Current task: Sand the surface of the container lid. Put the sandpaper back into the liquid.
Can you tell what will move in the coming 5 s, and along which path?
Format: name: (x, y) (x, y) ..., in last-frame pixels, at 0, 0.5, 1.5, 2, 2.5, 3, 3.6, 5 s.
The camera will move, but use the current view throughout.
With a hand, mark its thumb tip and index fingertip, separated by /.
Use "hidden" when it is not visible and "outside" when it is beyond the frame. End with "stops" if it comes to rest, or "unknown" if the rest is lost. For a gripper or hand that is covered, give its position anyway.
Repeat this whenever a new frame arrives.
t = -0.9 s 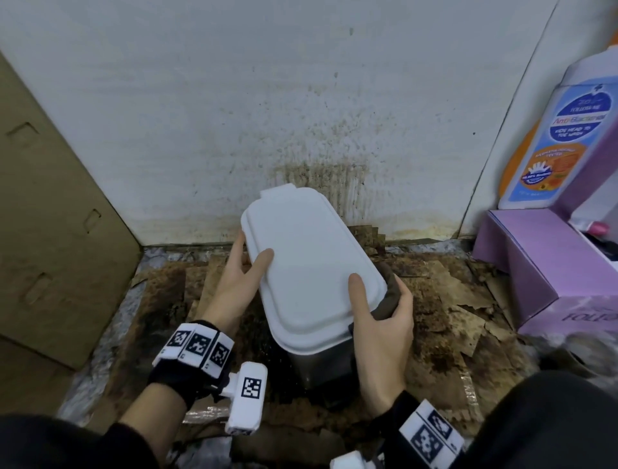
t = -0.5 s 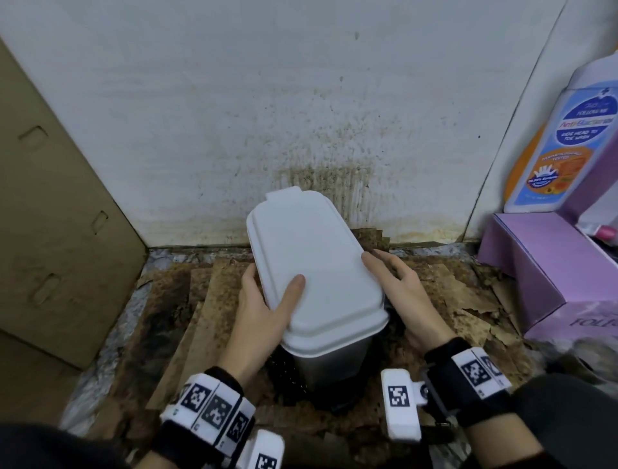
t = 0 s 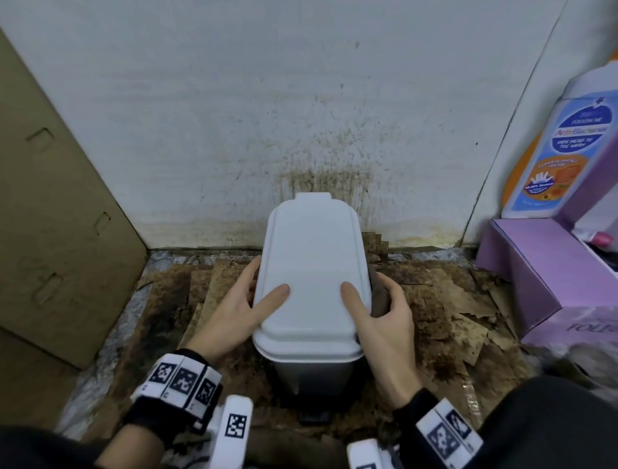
dark brown sandpaper sheet: (380, 295) (381, 277) (316, 249) (312, 287) (312, 253) (312, 289) (299, 251) (341, 263)
left hand: (285, 285)/(273, 250) (280, 285)/(253, 248) (260, 283)/(261, 254) (241, 275)/(260, 256) (264, 288)/(260, 257) (260, 288)/(261, 258) (260, 255)/(268, 250) (303, 244)/(294, 252)
right hand: (347, 284)/(374, 269) (384, 285)/(381, 264) (297, 260)/(291, 229) (295, 300)/(274, 268) (292, 264)/(279, 235) (294, 302)/(280, 266) (306, 253)/(313, 218) (371, 253)/(372, 264)

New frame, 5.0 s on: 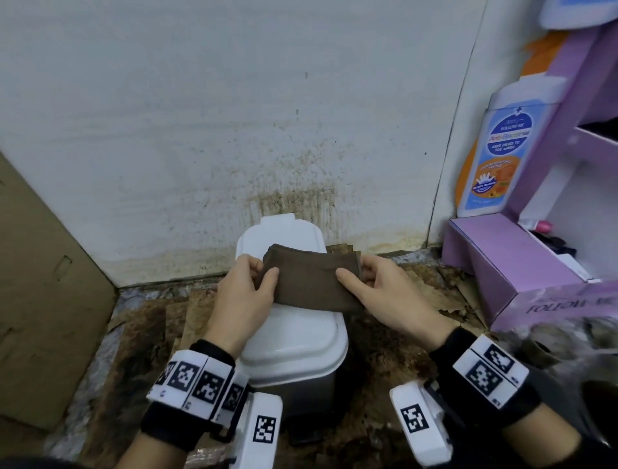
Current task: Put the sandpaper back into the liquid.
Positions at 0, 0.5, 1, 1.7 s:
dark brown sandpaper sheet: (312, 278) (461, 254) outside outside
left hand: (275, 265)/(266, 274) (412, 235)/(411, 240) (600, 306)/(582, 306) (602, 429)/(594, 425)
right hand: (338, 267)/(341, 276) (515, 249)/(503, 252) outside outside

